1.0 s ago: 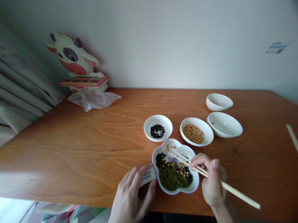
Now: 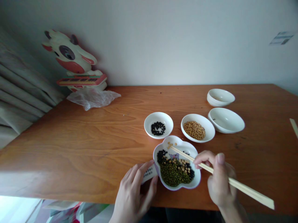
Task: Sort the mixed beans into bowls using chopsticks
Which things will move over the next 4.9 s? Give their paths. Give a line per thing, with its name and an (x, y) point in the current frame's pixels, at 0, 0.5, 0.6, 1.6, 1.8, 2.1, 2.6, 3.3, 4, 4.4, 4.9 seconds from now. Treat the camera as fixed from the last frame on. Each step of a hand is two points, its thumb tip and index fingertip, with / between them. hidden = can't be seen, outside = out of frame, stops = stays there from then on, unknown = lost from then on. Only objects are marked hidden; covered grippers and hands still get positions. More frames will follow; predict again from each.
pair of wooden chopsticks: (218, 174) (215, 174) (220, 178) (231, 172) (220, 166) (211, 173) (217, 170) (213, 164) (255, 160) (253, 180) (244, 188)
right hand: (219, 159)/(195, 168) (212, 158)/(193, 168) (220, 162)/(196, 169) (223, 151)/(202, 164) (217, 150)/(199, 163) (203, 156)/(189, 168) (221, 155)/(196, 164) (207, 146)/(192, 158) outside/(250, 162) (282, 168)/(233, 179) (241, 168)/(219, 186)

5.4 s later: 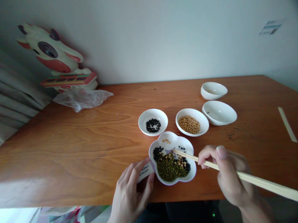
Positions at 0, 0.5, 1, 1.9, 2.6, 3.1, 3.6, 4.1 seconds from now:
pair of wooden chopsticks: (232, 173) (230, 173) (234, 179) (232, 179) (234, 174) (234, 174) (238, 177) (236, 169)
right hand: (217, 152)/(203, 169) (214, 153)/(200, 168) (235, 160)/(213, 179) (223, 159)/(205, 177) (229, 154)/(209, 171) (227, 155)/(209, 172) (241, 157)/(218, 178) (228, 148)/(209, 168)

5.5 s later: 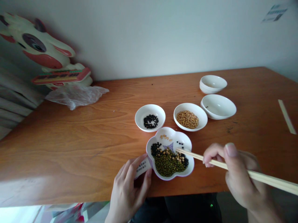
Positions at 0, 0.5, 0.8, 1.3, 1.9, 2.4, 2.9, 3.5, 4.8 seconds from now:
pair of wooden chopsticks: (235, 169) (235, 166) (237, 166) (236, 168) (231, 170) (219, 167) (211, 162) (207, 161) (207, 160)
right hand: (227, 149)/(208, 165) (236, 147)/(210, 164) (241, 146)/(215, 166) (241, 147)/(216, 169) (227, 150)/(205, 169) (219, 149)/(194, 162) (224, 152)/(191, 160) (215, 149)/(188, 160) (216, 145)/(187, 159)

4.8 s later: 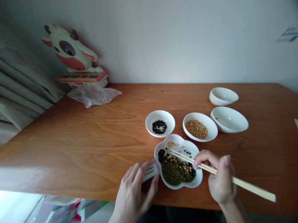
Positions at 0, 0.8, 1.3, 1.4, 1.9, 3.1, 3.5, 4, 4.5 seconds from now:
pair of wooden chopsticks: (219, 173) (257, 161) (220, 170) (216, 169) (214, 167) (212, 168) (218, 174) (223, 177) (223, 183)
left hand: (154, 176)/(155, 162) (155, 174)/(154, 159) (162, 168)/(161, 153) (162, 167)/(161, 153) (158, 166)/(157, 155) (162, 153)/(152, 158) (160, 151)/(151, 158) (160, 156)/(152, 163) (161, 151)/(153, 159)
right hand: (229, 160)/(196, 170) outside/(244, 159) (267, 184)/(211, 177) (258, 178)/(209, 175) (231, 161)/(204, 168) (245, 173)/(210, 176) (279, 194)/(218, 183) (283, 190)/(215, 179) (287, 217)/(217, 184)

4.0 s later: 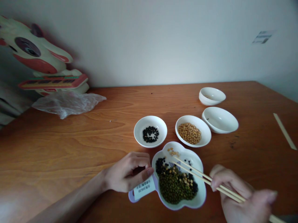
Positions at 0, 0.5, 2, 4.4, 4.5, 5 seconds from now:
pair of wooden chopsticks: (223, 189) (223, 194) hidden (215, 184) (212, 181) (205, 176)
left hand: (152, 172)/(144, 181) (154, 164)/(145, 175) stops
right hand: (290, 204)/(215, 191) outside/(217, 195) unknown

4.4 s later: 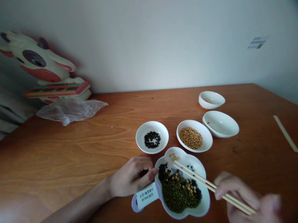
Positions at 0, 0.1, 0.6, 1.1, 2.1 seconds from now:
pair of wooden chopsticks: (219, 191) (216, 188) (209, 183) (243, 179) (214, 187)
right hand: (288, 208)/(224, 203) (264, 191)/(210, 194) (242, 176)/(206, 189) outside/(251, 187) (254, 198)/(208, 193)

